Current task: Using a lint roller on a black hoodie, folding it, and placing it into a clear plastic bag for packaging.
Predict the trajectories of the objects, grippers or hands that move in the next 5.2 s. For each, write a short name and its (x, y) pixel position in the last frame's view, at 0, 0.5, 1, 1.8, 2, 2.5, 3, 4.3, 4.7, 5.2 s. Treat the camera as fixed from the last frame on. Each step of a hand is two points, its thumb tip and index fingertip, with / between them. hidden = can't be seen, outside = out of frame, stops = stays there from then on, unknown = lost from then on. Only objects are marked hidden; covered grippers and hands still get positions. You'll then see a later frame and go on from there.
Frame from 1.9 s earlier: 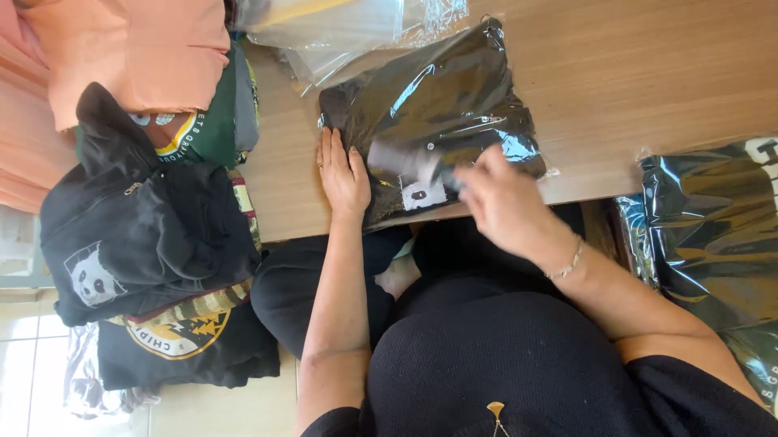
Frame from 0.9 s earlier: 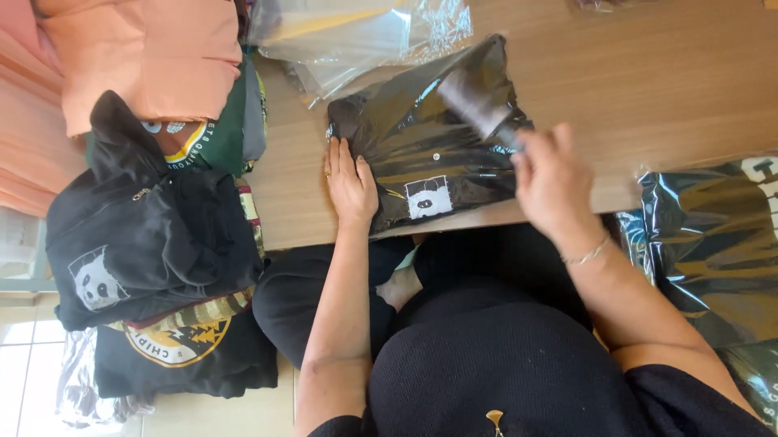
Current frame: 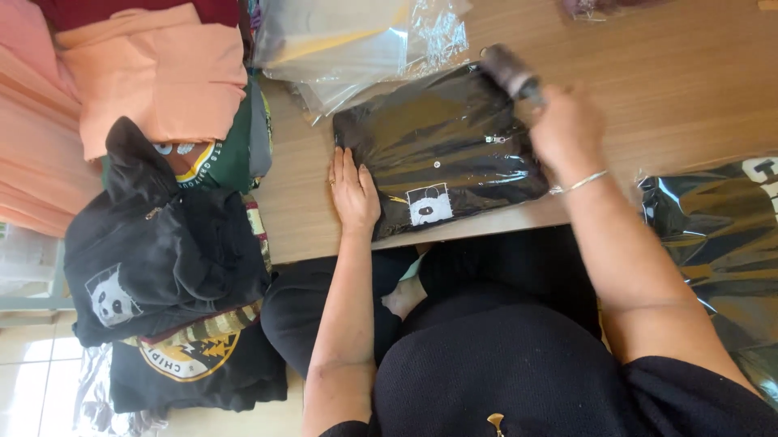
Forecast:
lint roller with gray handle: (520, 83) (522, 118) (541, 93) (423, 154) (504, 70) (464, 105) (461, 121) (537, 54) (512, 113) (500, 102)
left hand: (360, 168)/(347, 149) (360, 168)/(347, 150) (360, 168)/(346, 149) (361, 171)/(348, 152) (361, 171)/(348, 152) (362, 174)/(348, 155) (361, 172)/(347, 154) (364, 174)/(348, 155) (392, 154)/(370, 132) (382, 154)/(364, 131)
right hand: (536, 114)/(541, 108) (559, 144)/(556, 125) (557, 131)/(560, 116) (462, 166)/(456, 152) (522, 110)/(520, 98) (495, 142)/(496, 130) (491, 154)/(487, 142) (562, 109)/(561, 98) (551, 153)/(551, 141) (540, 156)/(541, 140)

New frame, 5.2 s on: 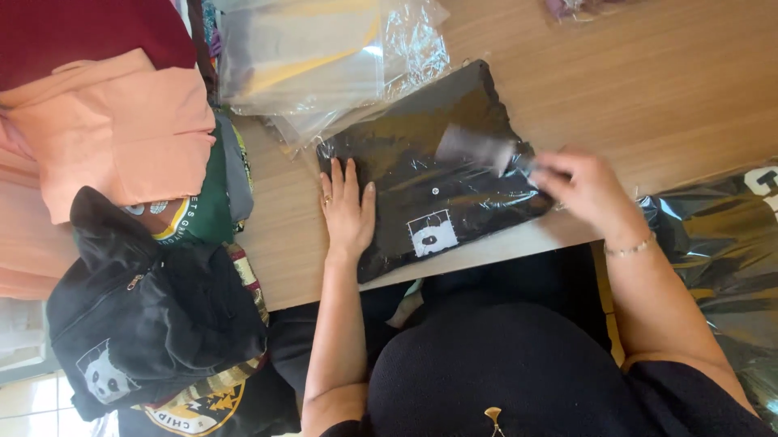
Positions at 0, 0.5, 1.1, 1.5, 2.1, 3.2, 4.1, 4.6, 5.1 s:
black panda hoodie in clear plastic bag: (434, 171) (433, 170) (433, 195) (427, 196) (371, 97) (419, 170) (431, 173) stops
lint roller with gray handle: (496, 154) (565, 77) (565, 77) (565, 77) (565, 77) (475, 134) (532, 100) (517, 112) (507, 135)
left hand: (370, 187)/(349, 164) (361, 216)/(327, 221) (360, 209)/(315, 191) (351, 226)/(318, 213) (288, 139)/(244, 109) (325, 183)/(320, 191) (320, 137)/(318, 145) (316, 147)/(315, 147) (328, 182)/(327, 199)
right hand: (537, 180)/(536, 162) (528, 114)/(549, 90) (509, 156)/(528, 147) (443, 141)/(471, 118) (490, 139)/(521, 136) (500, 154)/(506, 149) (538, 126)/(542, 116) (526, 142)/(531, 137) (522, 162)/(526, 152)

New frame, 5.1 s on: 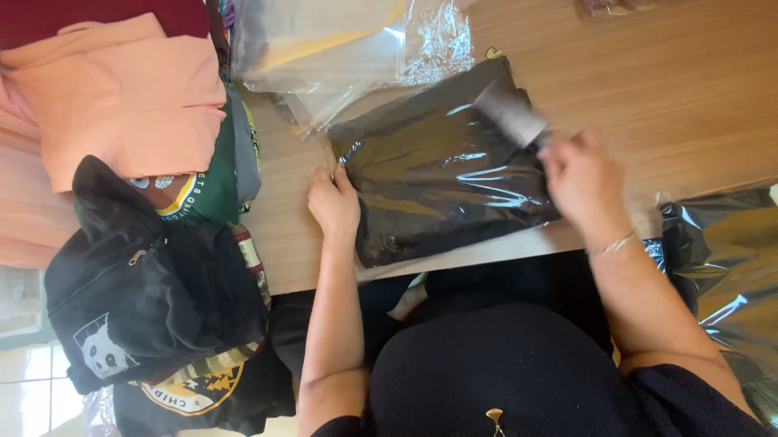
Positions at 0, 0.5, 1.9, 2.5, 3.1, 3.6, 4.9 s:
lint roller with gray handle: (526, 130) (512, 169) (471, 116) (456, 169) (468, 175) (480, 169) (509, 153)
left hand: (340, 167)/(338, 185) (362, 189)/(348, 206) (377, 147)/(353, 121) (398, 141)/(378, 122) (394, 145)/(376, 122) (396, 147)/(376, 124) (333, 179)/(317, 181)
right hand: (542, 159)/(547, 149) (532, 191)/(533, 180) (501, 148)/(500, 131) (503, 181)/(494, 161) (509, 190)/(501, 173) (522, 187)/(516, 170) (535, 181)/(535, 163)

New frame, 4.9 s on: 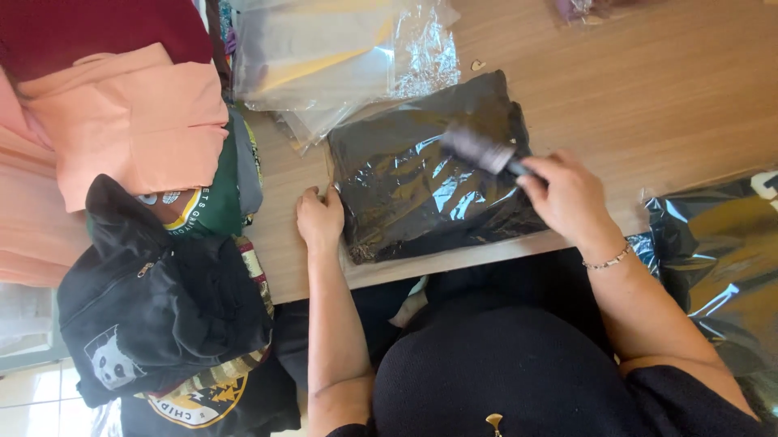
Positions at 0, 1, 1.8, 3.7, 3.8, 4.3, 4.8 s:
black panda hoodie in clear plastic bag: (434, 168) (438, 172) (438, 173) (439, 177) (438, 175) (442, 175) (506, 131)
lint roller with gray handle: (496, 158) (511, 143) (532, 94) (560, 59) stops
left hand: (331, 190)/(316, 192) (363, 178)/(328, 182) (373, 178)/(353, 175) (364, 179)/(347, 182) (361, 176)/(344, 180) (369, 157)/(343, 154) (331, 196)/(318, 131)
right hand: (523, 183)/(522, 166) (535, 171)/(536, 156) (549, 130)/(551, 107) (681, 244)/(724, 97) (554, 254)/(574, 140) (447, 230)/(437, 198) (596, 140)/(603, 111)

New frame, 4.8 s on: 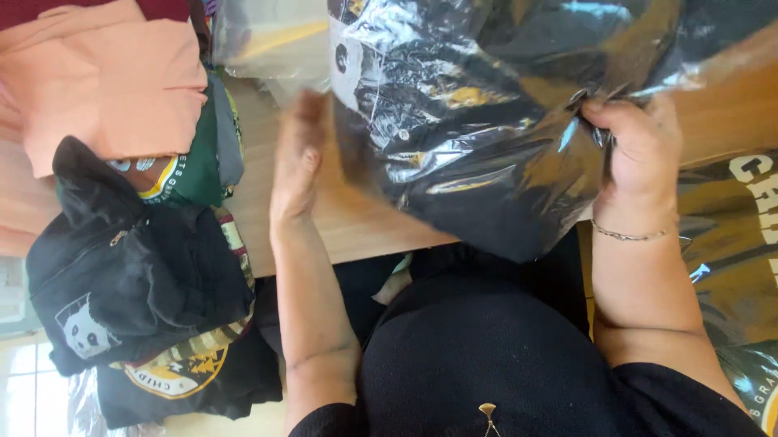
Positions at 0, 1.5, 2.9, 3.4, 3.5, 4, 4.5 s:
black panda hoodie in clear plastic bag: (498, 97) (678, 136) outside outside outside (680, 224) (680, 224)
left hand: (313, 155)/(303, 89) (545, 79)/(550, 23) (759, 223)/(759, 146) (728, 226)/(723, 162) (728, 226)/(730, 156) (439, 166)/(419, 137) (270, 234)/(254, 223)

